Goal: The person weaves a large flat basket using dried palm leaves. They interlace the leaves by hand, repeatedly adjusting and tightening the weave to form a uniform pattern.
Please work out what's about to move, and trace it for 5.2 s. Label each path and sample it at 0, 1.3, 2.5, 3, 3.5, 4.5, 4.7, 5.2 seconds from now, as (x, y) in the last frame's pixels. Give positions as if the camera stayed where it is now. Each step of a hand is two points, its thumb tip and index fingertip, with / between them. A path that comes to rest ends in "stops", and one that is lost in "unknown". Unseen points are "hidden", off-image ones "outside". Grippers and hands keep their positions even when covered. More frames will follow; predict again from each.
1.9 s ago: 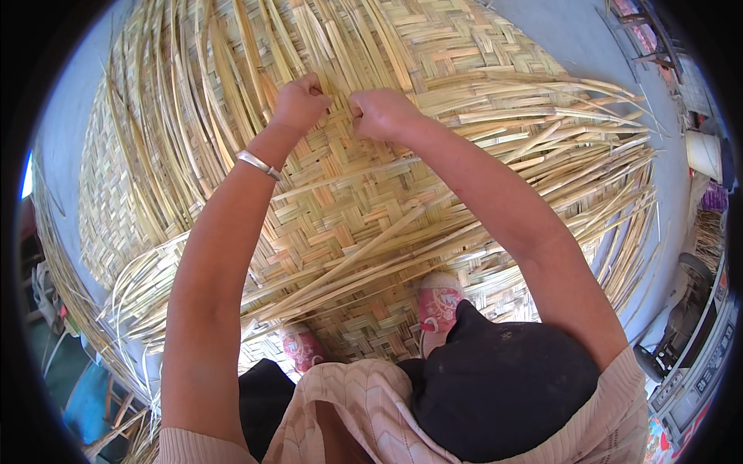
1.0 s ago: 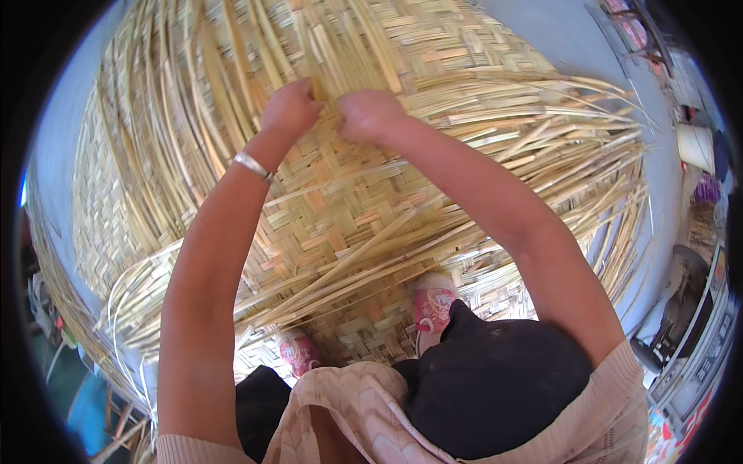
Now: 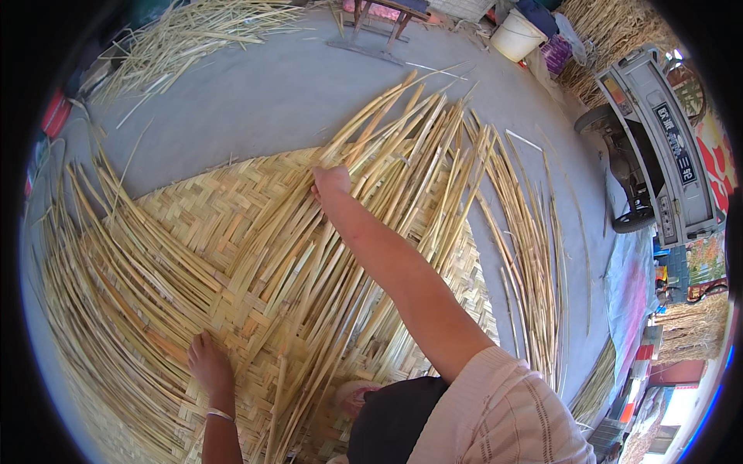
long dried palm leaf strip: (346, 131) (347, 124) (392, 20) (69, 307) (113, 356) (150, 417) (152, 391) (128, 390)
left hand: (212, 350)/(203, 332) (213, 359)/(201, 340) (214, 349)/(204, 331) (142, 247)/(138, 220) (154, 300)/(155, 290) (155, 305)/(155, 303) (145, 312)/(152, 313) (246, 365)/(233, 372)
right hand: (314, 169)/(321, 178) (348, 125)/(355, 125) outside (193, 228)/(186, 217) (191, 294)/(191, 289) (181, 308)/(179, 300) (176, 288)/(182, 280) (164, 267)/(155, 216)

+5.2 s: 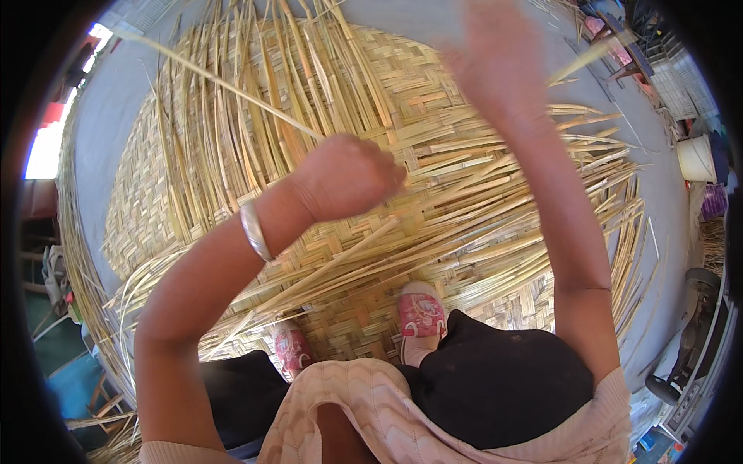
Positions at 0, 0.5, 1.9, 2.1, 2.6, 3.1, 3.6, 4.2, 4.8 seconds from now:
long dried palm leaf strip: (261, 104) (301, 122) (329, 127) (337, 132) (327, 136) (316, 147) (306, 137) (283, 155) (364, 109)
left hand: (393, 183)/(374, 179) (403, 254)/(405, 241) (360, 161)/(356, 164) (360, 164)/(357, 165) (377, 183)/(373, 184) (369, 185)/(365, 187) (369, 189)/(366, 188) (274, 144)/(275, 144) (290, 137)/(289, 135)
right hand: (427, 50)/(448, 19) (355, 188)/(355, 186) (390, 200)/(390, 202) (393, 205)/(390, 208) (381, 210)/(390, 207) (377, 213)/(384, 209) (372, 216)/(375, 225) (387, 217)/(388, 225) (390, 174)/(387, 182)

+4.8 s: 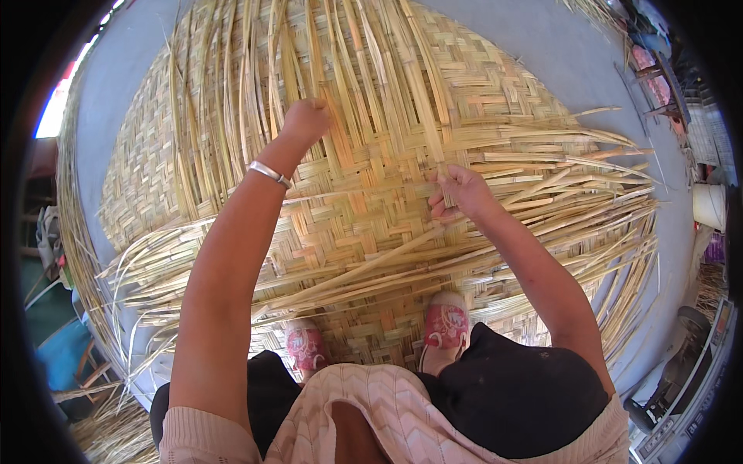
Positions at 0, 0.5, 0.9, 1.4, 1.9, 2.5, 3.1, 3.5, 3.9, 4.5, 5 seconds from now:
long dried palm leaf strip: (420, 99) (429, 97) (390, 68) (345, 94) (348, 77) (342, 65) (294, 106) (285, 164) (290, 160) (302, 156) (297, 160)
left hand: (327, 113)/(324, 110) (340, 103)/(331, 109) (353, 100)/(346, 104) (341, 94)/(351, 93) (351, 96)/(351, 100) (357, 104)/(351, 107) (294, 96)/(293, 86) (279, 159)/(281, 153) (361, 137)/(361, 121) (387, 134)/(376, 132) (384, 131)/(374, 131)
right hand: (439, 176)/(432, 182) (434, 164)/(427, 170) (406, 138)/(398, 138) (384, 128)/(378, 135) (382, 117)/(380, 127) (383, 114)/(383, 122) (379, 127)/(387, 141) (385, 139)/(397, 143) (390, 137)/(399, 142) (404, 105)/(402, 102) (379, 96)/(388, 96)

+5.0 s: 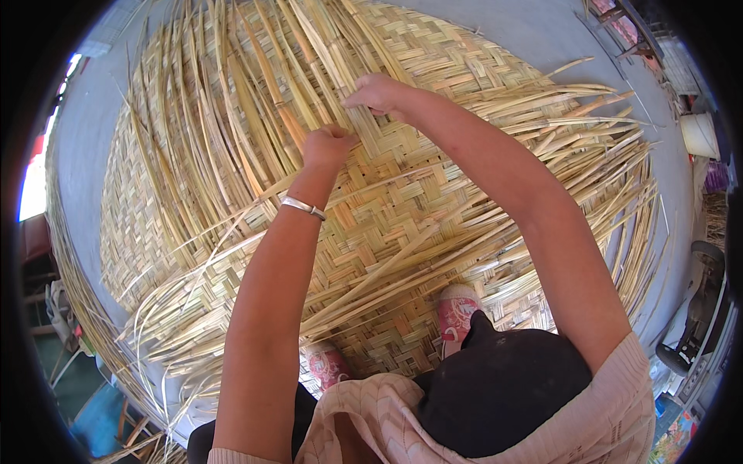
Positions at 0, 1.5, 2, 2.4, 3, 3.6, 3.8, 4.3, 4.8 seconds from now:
long dried palm leaf strip: (276, 188) (239, 215) (222, 192) (257, 119) (267, 110) (257, 177) (238, 198) (215, 231) (214, 229)
left hand: (356, 138)/(347, 140) (252, 216)/(249, 209) (251, 197)/(250, 187) (271, 154)/(259, 160) (273, 152)/(275, 147) (257, 167)/(257, 160) (249, 186)/(251, 178) (229, 218)/(230, 212) (224, 225)/(224, 221)
right hand: (342, 104)/(351, 102) (335, 157)/(329, 155) (298, 180)/(304, 176) (298, 169)/(308, 166) (299, 169)/(305, 164) (299, 175)/(299, 168) (301, 172)/(300, 169) (305, 172)/(303, 162) (263, 201)/(261, 193)

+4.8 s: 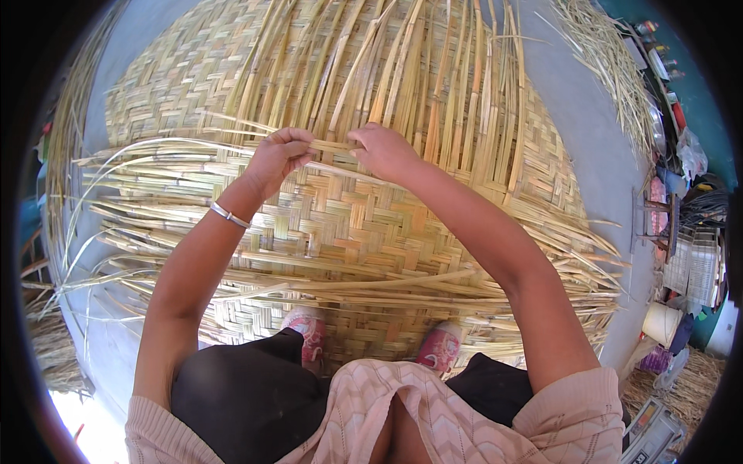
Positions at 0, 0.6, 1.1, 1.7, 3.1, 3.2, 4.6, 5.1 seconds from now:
long dried palm leaf strip: (290, 137) (354, 107) (367, 103) (368, 102) (314, 130) (314, 131) (278, 124) (317, 112)
left hand: (305, 142)/(308, 138) (338, 124)/(336, 123) (356, 123)/(342, 121) (348, 122)/(349, 121) (325, 128)/(329, 122) (324, 130)/(327, 123) (257, 121)/(263, 116) (304, 105)/(296, 108)
right hand: (356, 152)/(357, 144) (360, 145)/(366, 148) (366, 143)/(373, 147) (362, 141)/(373, 147) (355, 147)/(356, 143) (355, 147)/(356, 143) (309, 142)/(312, 143) (319, 136)/(326, 140)

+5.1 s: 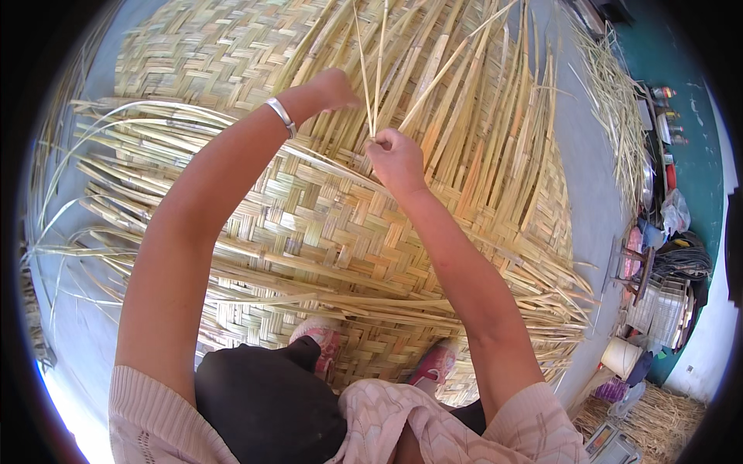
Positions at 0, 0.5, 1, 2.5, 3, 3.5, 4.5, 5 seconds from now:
long dried palm leaf strip: (371, 119) (382, 125) (348, 115) (309, 111) (321, 109) (324, 113) (299, 125) (285, 136)
left hand: (349, 105)/(339, 105) (367, 113)/(356, 106) (359, 110)/(360, 104) (276, 94)/(286, 87) (309, 107)/(301, 104) (304, 105)/(304, 106) (279, 108)/(285, 103) (257, 124)/(261, 116)
right hand: (368, 145)/(373, 150) (372, 143)/(375, 147) (359, 143)/(362, 140) (306, 125)/(313, 128) (317, 122)/(320, 126) (319, 124)/(322, 130) (315, 133)/(308, 127) (314, 150)/(305, 139)

